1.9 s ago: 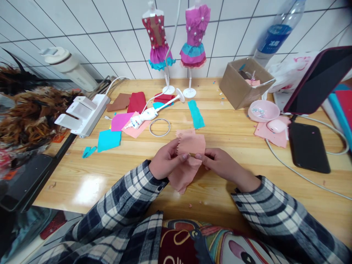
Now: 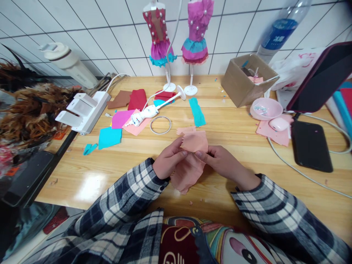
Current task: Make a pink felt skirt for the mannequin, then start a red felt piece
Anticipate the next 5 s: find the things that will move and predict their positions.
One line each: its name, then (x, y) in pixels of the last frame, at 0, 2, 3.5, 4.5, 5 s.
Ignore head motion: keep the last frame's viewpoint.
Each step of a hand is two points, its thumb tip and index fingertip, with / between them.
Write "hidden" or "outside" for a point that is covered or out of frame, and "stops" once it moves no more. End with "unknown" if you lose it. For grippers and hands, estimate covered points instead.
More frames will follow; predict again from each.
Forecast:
pink felt piece with zigzag edge: (188, 172) (189, 174) (189, 175) (171, 159) (174, 154)
irregular pink felt offcut: (194, 140) (196, 141) (197, 141) (193, 130) (236, 112)
black thread snips: hidden hidden hidden (203, 128) (237, 119)
left hand: (190, 153)/(194, 140) (193, 155)/(197, 142) (192, 155)/(194, 141) (173, 150)/(174, 135) (179, 143)/(183, 131)
right hand: (195, 153)/(196, 162) (194, 154)/(195, 160) (193, 152)/(195, 162) (204, 130)/(199, 127) (238, 128)/(242, 113)

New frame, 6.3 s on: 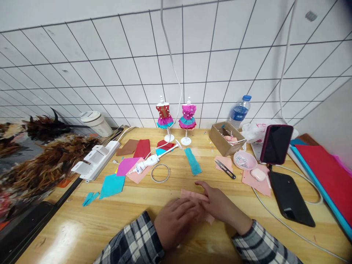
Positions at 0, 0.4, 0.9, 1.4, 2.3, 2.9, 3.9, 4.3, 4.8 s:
irregular pink felt offcut: (224, 163) (224, 163) (224, 164) (204, 181) (229, 170) (225, 170) stops
black thread snips: (225, 169) (225, 169) (225, 167) (206, 187) (250, 167) (194, 202) (197, 204) stops
thin white tape roll: (161, 173) (161, 173) (161, 173) (161, 173) (161, 173) (161, 173) (163, 176) (175, 191) (173, 191)
left hand: (188, 220)/(196, 208) (194, 231)/(200, 210) (196, 233)/(202, 213) (196, 234)/(199, 213) (193, 231)/(196, 215) (193, 232)/(196, 213) (162, 184)/(162, 187) (174, 208)/(174, 210) (179, 208)/(183, 207)
right hand: (204, 201)/(196, 183) (218, 188)/(214, 180) (231, 172)/(230, 167) (220, 191)/(213, 185) (244, 172)/(243, 165) (201, 207)/(195, 201) (209, 202)/(205, 194) (180, 206)/(183, 188) (188, 205)/(187, 196)

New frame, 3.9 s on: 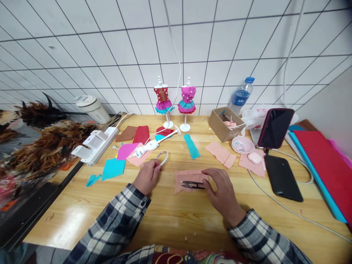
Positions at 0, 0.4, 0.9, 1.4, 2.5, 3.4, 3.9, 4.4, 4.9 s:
thin white tape roll: (162, 159) (173, 170) (172, 170) (169, 171) (166, 175) (172, 170) (174, 168) (149, 153) (155, 161)
strip of white tape: hidden hidden hidden hidden (186, 171) (190, 169) (193, 168) (197, 165) (194, 174)
left hand: (161, 166)/(161, 169) (172, 184)/(172, 186) (176, 184)/(180, 183) (178, 183)/(182, 175) (168, 182)/(169, 185) (179, 170)/(176, 174) (180, 172)/(178, 177) (154, 160)/(154, 163) (183, 184)/(184, 178)
right hand: (205, 180)/(202, 173) (178, 181)/(180, 165) (185, 180)/(184, 172) (184, 181)/(182, 175) (201, 164)/(199, 166) (203, 168)/(203, 170) (204, 165)/(205, 167) (210, 167)/(209, 169) (204, 179)/(206, 182)

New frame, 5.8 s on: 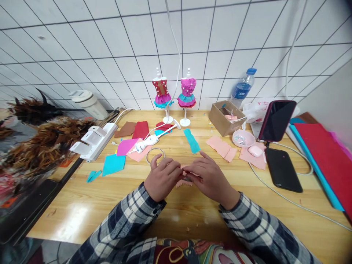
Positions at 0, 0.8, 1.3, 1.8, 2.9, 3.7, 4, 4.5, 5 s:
strip of white tape: hidden (183, 166) (181, 167) (181, 167) (186, 167) (192, 165) stops
left hand: (183, 172)/(181, 174) (173, 164)/(174, 164) (174, 161)/(173, 161) (178, 164)/(176, 165) (180, 167)/(177, 165) (188, 179)/(191, 168) stops
right hand: (187, 175)/(182, 172) (189, 163)/(186, 161) (184, 164)/(185, 161) (185, 165)/(186, 162) (193, 165)/(194, 161) (195, 163)/(196, 159) (197, 163)/(197, 159) (201, 164)/(203, 157) (200, 164)/(203, 159)

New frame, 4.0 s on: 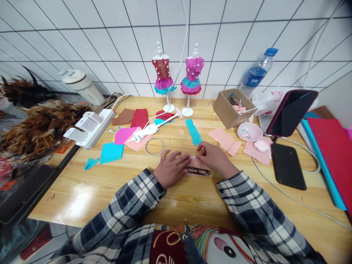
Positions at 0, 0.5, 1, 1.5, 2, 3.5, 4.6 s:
thin white tape roll: (155, 147) (155, 147) (155, 147) (154, 146) (181, 155) (181, 158) (175, 162)
left hand: (186, 169)/(192, 160) (188, 171)/(193, 159) (187, 170)/(192, 158) (158, 156)/(155, 153) (179, 168)/(179, 167) (182, 173)/(189, 172) (179, 173)/(183, 167)
right hand: (198, 156)/(198, 151) (201, 156)/(205, 149) (201, 156)/(204, 151) (206, 151)/(206, 148) (185, 168)/(186, 161) (185, 173)/(188, 160) (184, 170)/(187, 156)

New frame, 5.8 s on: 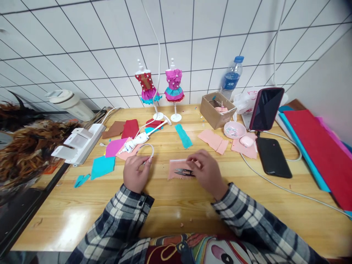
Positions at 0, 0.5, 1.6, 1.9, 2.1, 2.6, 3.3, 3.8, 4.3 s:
pink felt piece with zigzag edge: (180, 168) (180, 168) (180, 168) (180, 168) (180, 168) (180, 168) (173, 178) (157, 178) (164, 179)
black thread snips: (185, 172) (185, 172) (185, 172) (185, 172) (185, 172) (185, 172) (188, 183) (215, 157) (212, 155)
strip of white tape: (178, 161) (178, 161) (178, 161) (178, 161) (178, 161) (178, 161) (183, 167) (174, 164) (178, 169)
left hand: (152, 160)/(151, 158) (191, 169)/(193, 163) (197, 173)/(196, 162) (195, 173)/(197, 161) (188, 169)/(193, 157) (174, 163)/(171, 161) (174, 167)/(172, 166) (173, 169)/(169, 158) (176, 170)/(176, 165)
right hand: (190, 162)/(188, 163) (200, 158)/(199, 159) (203, 159)/(206, 154) (207, 154)/(204, 148) (199, 157)/(198, 152) (191, 171)/(191, 170) (192, 184)/(192, 182) (219, 156)/(217, 155) (181, 171)/(185, 174)

